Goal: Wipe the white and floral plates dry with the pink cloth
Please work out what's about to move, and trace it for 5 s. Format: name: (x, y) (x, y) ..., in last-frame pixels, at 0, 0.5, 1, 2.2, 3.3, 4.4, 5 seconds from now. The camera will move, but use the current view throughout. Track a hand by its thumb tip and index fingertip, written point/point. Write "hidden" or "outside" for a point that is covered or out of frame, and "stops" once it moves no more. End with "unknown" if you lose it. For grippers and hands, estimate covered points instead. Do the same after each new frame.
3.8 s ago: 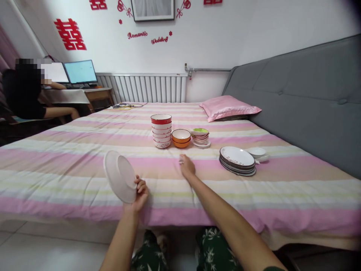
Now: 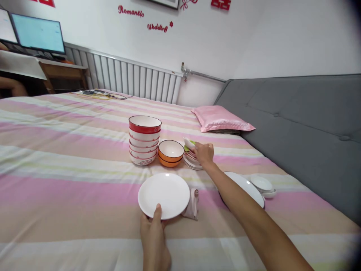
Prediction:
plain white plate: (164, 196) (163, 196) (163, 196) (171, 164) (177, 148) (174, 161) (84, 166)
small white dish: (189, 144) (195, 137) stops
left hand: (160, 205)/(154, 199) (160, 203)/(153, 200) (160, 203)/(154, 200) (158, 198)/(158, 195) (168, 200)/(169, 206) (174, 213)/(175, 214) (172, 230)/(180, 222)
right hand: (194, 147)/(193, 147) (192, 144)/(194, 144) (187, 145)/(193, 146) (187, 160)/(188, 165) (190, 149)/(189, 151) (189, 163)/(187, 161) (115, 165)/(111, 166)

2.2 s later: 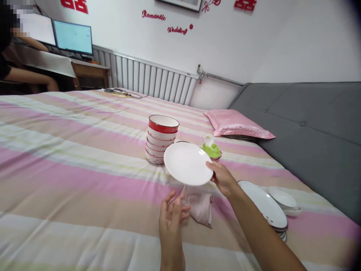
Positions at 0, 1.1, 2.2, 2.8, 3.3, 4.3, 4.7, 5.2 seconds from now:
plain white plate: (188, 163) (192, 149) (192, 161) (108, 156) (116, 156) (126, 154) stops
left hand: (178, 197)/(175, 193) (186, 199)/(186, 205) (190, 214)/(190, 214) (187, 230)/(195, 223) (179, 232)/(185, 224) (193, 214)/(190, 212) (200, 212)/(192, 209) (198, 213)/(191, 210)
right hand: (204, 162)/(205, 166) (205, 151)/(204, 152) (208, 165)/(205, 162) (135, 159)/(131, 159) unknown

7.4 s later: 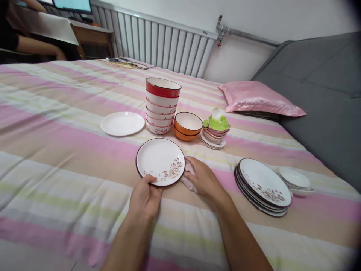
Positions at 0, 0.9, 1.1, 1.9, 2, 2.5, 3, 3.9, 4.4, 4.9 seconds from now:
dark-rimmed floral plate: (160, 162) (181, 184) (180, 184) (182, 182) (182, 182) (182, 182) (181, 183) (181, 183) (181, 178) (181, 184)
pink cloth: (190, 178) (186, 165) (182, 165) (167, 172) (167, 176) (198, 187) (192, 180) (166, 170) (168, 185) (173, 167)
left hand: (158, 179)/(154, 163) (166, 174)/(165, 176) (161, 176)/(161, 177) (157, 176)/(160, 181) (156, 176)/(160, 181) (157, 176)/(160, 178) (157, 177)/(160, 177) (156, 175)/(160, 180) (156, 167)/(161, 184) (157, 167)/(163, 185)
right hand: (187, 172)/(184, 158) (189, 171)/(187, 155) (187, 174)/(181, 160) (178, 185)/(158, 175) (179, 189)/(158, 185) (209, 192)/(193, 195) (196, 185)/(184, 174) (173, 179)/(161, 167) (174, 198)/(150, 201) (180, 173)/(167, 165)

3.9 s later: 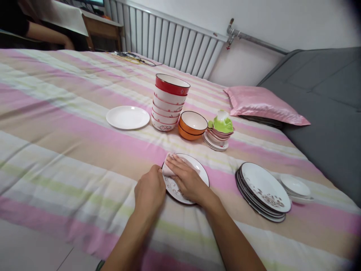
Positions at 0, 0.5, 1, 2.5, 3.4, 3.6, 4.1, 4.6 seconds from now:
pink cloth: (169, 166) (171, 180) (175, 164) (171, 167) (176, 187) (170, 179) (185, 162) (184, 161)
left hand: (160, 169)/(162, 175) (160, 162)/(164, 179) (162, 161)/(166, 180) stops
right hand: (175, 175)/(164, 162) (177, 193)/(153, 193) (183, 170)/(170, 161) (178, 173)/(168, 163) (180, 196)/(171, 187) (171, 182)/(162, 177) (186, 166)/(183, 158) (184, 163)/(184, 156)

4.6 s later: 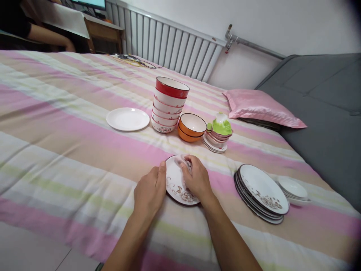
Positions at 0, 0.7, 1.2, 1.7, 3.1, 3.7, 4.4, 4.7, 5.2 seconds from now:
dark-rimmed floral plate: (182, 180) (186, 176) (185, 178) (186, 180) (186, 180) (185, 180) (187, 175) (187, 175) (184, 181)
pink cloth: (183, 163) (172, 168) (185, 196) (220, 183) (215, 165) (187, 165) (185, 205) (175, 194) (187, 160)
right hand: (184, 165)/(183, 158) (183, 188)/(161, 174) (203, 205)/(182, 213) (232, 190)/(219, 190) (228, 172)/(212, 163) (194, 174)/(183, 166) (185, 186)/(174, 194) (178, 179)/(165, 171) (195, 160)/(197, 147)

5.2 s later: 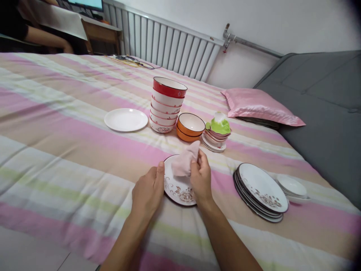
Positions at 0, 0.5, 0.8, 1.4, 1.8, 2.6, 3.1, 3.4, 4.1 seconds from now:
dark-rimmed floral plate: (182, 181) (181, 180) (185, 180) (184, 177) (184, 180) (188, 180) (179, 160) (175, 157) (183, 176)
pink cloth: (185, 160) (181, 156) (169, 160) (186, 192) (217, 174) (211, 157) (219, 153) (220, 153) (198, 179)
left hand: (162, 163)/(163, 183) (162, 164)/(163, 182) (163, 164)/(164, 180) (165, 164)/(163, 180) (172, 172)/(164, 174) (173, 179)/(170, 179) (171, 167)/(165, 165) (165, 168)/(164, 159) (176, 180)/(181, 167)
right hand: (193, 160)/(195, 147) (188, 175)/(177, 158) (180, 179)/(163, 166) (203, 196)/(188, 203) (232, 177)/(217, 173) (219, 156)/(217, 148) (228, 155)/(228, 145) (231, 155)/(230, 144) (188, 177)/(183, 164)

